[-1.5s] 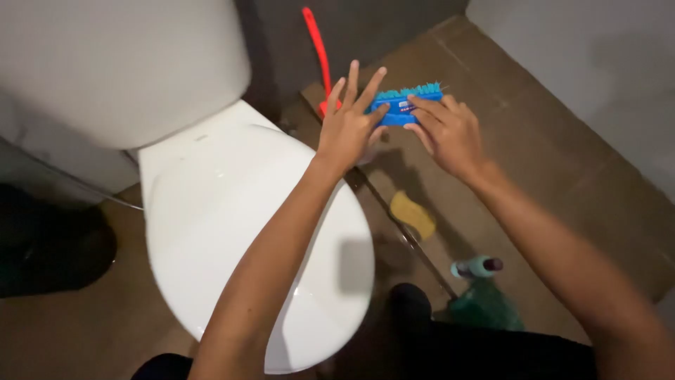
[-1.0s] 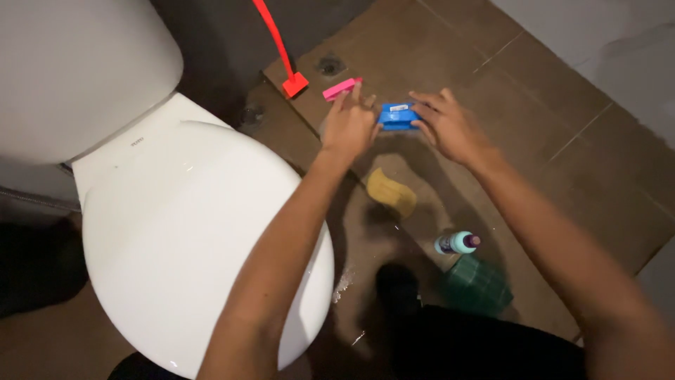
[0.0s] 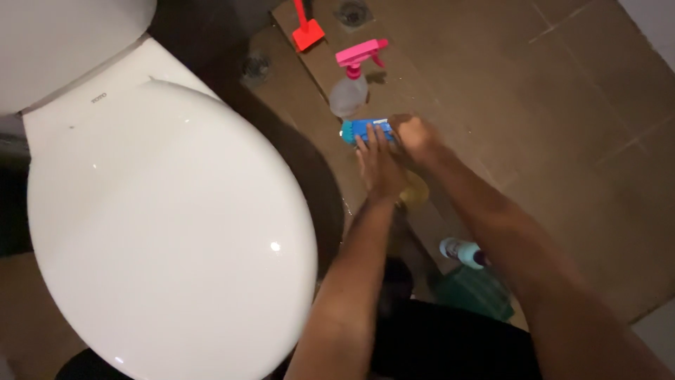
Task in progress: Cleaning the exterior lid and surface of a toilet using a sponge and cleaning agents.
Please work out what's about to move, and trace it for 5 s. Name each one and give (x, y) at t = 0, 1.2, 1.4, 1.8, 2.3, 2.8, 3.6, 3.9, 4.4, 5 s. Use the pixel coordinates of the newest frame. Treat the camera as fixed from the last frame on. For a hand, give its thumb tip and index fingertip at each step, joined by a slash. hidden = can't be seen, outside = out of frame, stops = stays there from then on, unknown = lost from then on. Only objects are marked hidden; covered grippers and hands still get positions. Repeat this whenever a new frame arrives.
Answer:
yellow sponge: (413, 190) (413, 190) (413, 190) (396, 179) (396, 177) (408, 164) (181, 173) (58, 205) outside outside
left hand: (399, 158)/(375, 125) (391, 191)/(382, 154) (384, 205)/(389, 171) (379, 206)/(390, 176) (396, 210)/(390, 180) (394, 170)/(395, 148) (220, 155)/(217, 117) (119, 174)/(122, 169) (87, 186)/(38, 132) (54, 129)/(26, 78)
right hand: (389, 147)/(393, 129) (407, 178)/(400, 148) (408, 204)/(401, 162) (398, 213)/(397, 180) (397, 211)/(393, 182) (422, 186)/(403, 165) (271, 152)/(218, 124) (162, 168)/(130, 154) (114, 184)/(62, 132) (92, 113)/(13, 73)

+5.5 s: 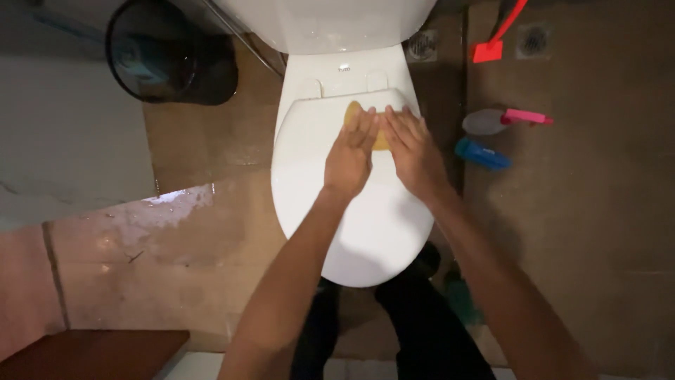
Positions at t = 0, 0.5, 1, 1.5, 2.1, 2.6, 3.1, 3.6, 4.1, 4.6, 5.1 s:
yellow sponge: (378, 131) (369, 143) (372, 147) (372, 145) (373, 148) (374, 148) (362, 189) (350, 190) (364, 141) (365, 142) (346, 178)
left hand: (362, 149)/(375, 115) (369, 148)/(360, 114) (370, 154)/(363, 120) (370, 151)/(365, 117) (370, 154)/(370, 119) (374, 155)/(373, 122) (353, 188)/(363, 154) (330, 189)/(344, 166) (347, 145)/(361, 117) (349, 147)/(363, 120) (333, 191)/(337, 160)
right hand: (394, 144)/(381, 118) (372, 152)/(376, 122) (374, 155)/(383, 125) (377, 153)/(384, 123) (372, 156)/(381, 124) (376, 154)/(386, 127) (363, 208)/(375, 169) (361, 204)/(359, 180) (370, 151)/(375, 128) (375, 153)/(375, 130) (358, 191)/(354, 166)

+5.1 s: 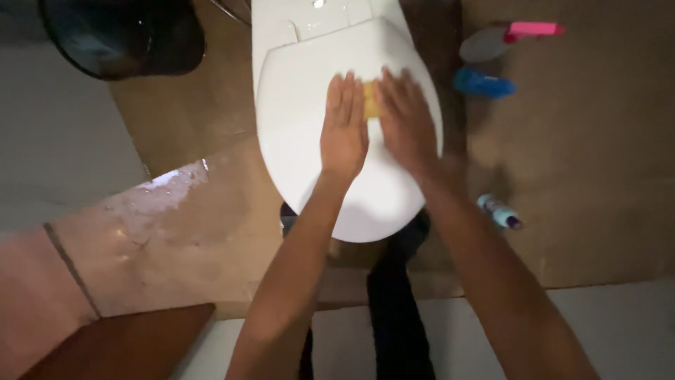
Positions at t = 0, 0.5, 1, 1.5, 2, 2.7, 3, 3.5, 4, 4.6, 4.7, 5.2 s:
yellow sponge: (369, 99) (365, 85) (367, 88) (367, 112) (349, 69) (359, 131) (359, 123) (348, 100) (335, 44) (337, 67) (340, 75) (355, 153)
left hand: (355, 118)/(357, 78) (342, 110)/(347, 60) (351, 110)/(348, 67) (350, 132)/(345, 94) (333, 91)/(330, 48) (358, 152)/(345, 115) (345, 146)/(347, 111) (338, 120)/(341, 87) (325, 65)/(320, 29) (330, 83)/(322, 52) (333, 90)/(324, 61) (351, 165)/(343, 140)
right hand: (384, 113)/(377, 83) (394, 91)/(375, 68) (389, 96)/(376, 77) (388, 113)/(372, 94) (372, 70)/(355, 50) (373, 146)/(365, 119) (377, 135)/(363, 116) (361, 111)/(353, 86) (350, 58)/(336, 35) (351, 79)/(343, 50) (353, 88)/(346, 59) (366, 164)/(361, 139)

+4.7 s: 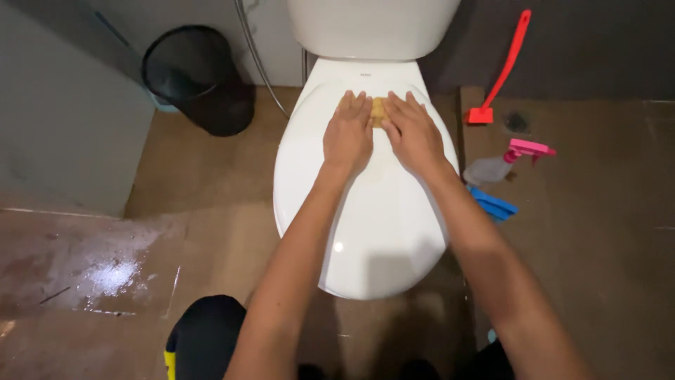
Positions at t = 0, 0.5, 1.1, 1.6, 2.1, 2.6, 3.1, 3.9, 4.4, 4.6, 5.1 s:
yellow sponge: (378, 111) (374, 176) (371, 253) (384, 174) (384, 254) (390, 193) (385, 229) (381, 185) stops
left hand: (368, 121)/(368, 97) (367, 187)/(366, 161) (356, 267)/(358, 234) (373, 184)/(376, 154) (368, 267)/(377, 235) (375, 206)/(383, 175) (371, 244)/(378, 214) (366, 201)/(375, 169) (365, 196)/(375, 170) stops
right hand: (386, 123)/(386, 100) (382, 189)/(383, 164) (384, 268)/(379, 234) (398, 188)/(394, 163) (395, 272)/(393, 241) (400, 209)/(399, 182) (396, 243)/(396, 214) (391, 199)/(386, 176) stops

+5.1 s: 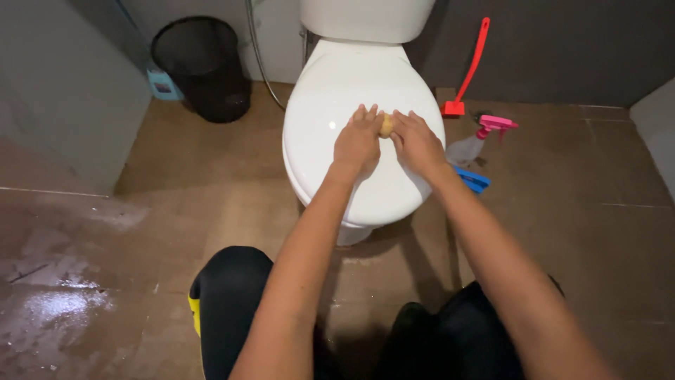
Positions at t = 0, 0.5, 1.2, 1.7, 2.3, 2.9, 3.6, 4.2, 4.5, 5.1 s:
yellow sponge: (386, 126) (388, 127) (371, 117) (367, 138) (360, 121) (355, 80) (343, 122) (309, 78) (305, 81) (327, 135)
left hand: (372, 135)/(380, 112) (376, 138)/(383, 114) (360, 130)/(364, 106) (357, 150)/(356, 120) (344, 131)/(351, 105) (338, 94)/(342, 67) (328, 142)/(330, 112) (295, 93)/(296, 66) (291, 99)/(294, 76) (313, 155)/(314, 125)
right hand: (392, 135)/(389, 115) (401, 137)/(396, 117) (381, 133)/(376, 112) (380, 149)/(374, 124) (373, 134)/(365, 110) (366, 95)/(365, 70) (361, 138)/(354, 108) (325, 92)/(315, 68) (324, 92)/(313, 74) (350, 153)/(331, 129)

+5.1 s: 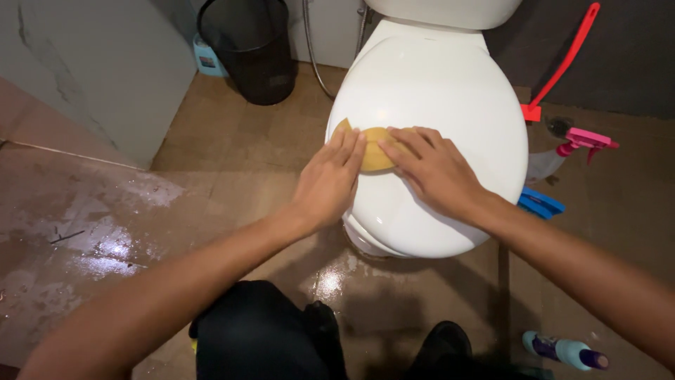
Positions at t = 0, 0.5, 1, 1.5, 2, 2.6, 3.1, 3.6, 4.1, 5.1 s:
yellow sponge: (373, 149) (395, 77) (413, 138) (424, 122) (429, 95) (462, 119) (469, 98) (471, 136) (466, 94) (432, 103)
left hand: (353, 171)/(359, 135) (373, 87)/(386, 58) (385, 148)/(399, 120) (393, 139)/(414, 108) (406, 113)/(419, 79) (437, 140)/(461, 107) (457, 122)/(463, 87) (461, 156)/(466, 127) (457, 110)/(458, 79) (408, 117)/(423, 85)
right hand: (398, 173)/(379, 143) (410, 100)/(403, 69) (434, 159)/(423, 131) (445, 147)/(433, 116) (447, 119)/(438, 90) (476, 148)/(472, 115) (476, 120)/(479, 92) (478, 165)/(478, 138) (473, 115)/(476, 91) (442, 125)/(442, 101)

